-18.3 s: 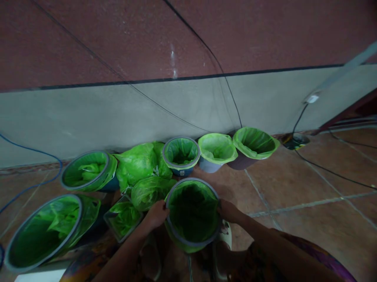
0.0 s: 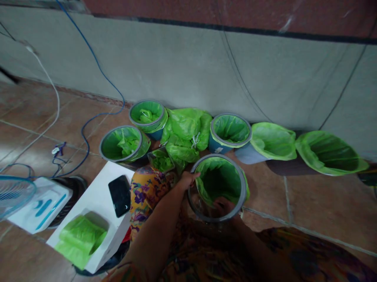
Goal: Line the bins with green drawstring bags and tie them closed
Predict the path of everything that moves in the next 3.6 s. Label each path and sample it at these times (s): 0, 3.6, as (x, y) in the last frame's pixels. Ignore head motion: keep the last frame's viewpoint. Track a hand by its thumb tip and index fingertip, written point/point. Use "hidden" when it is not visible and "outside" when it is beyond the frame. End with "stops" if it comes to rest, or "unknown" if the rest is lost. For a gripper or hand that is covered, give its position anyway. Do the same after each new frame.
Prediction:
grey bin rim ring: (216, 187) (222, 178)
right hand: (215, 203)/(214, 207) (245, 173)/(244, 173)

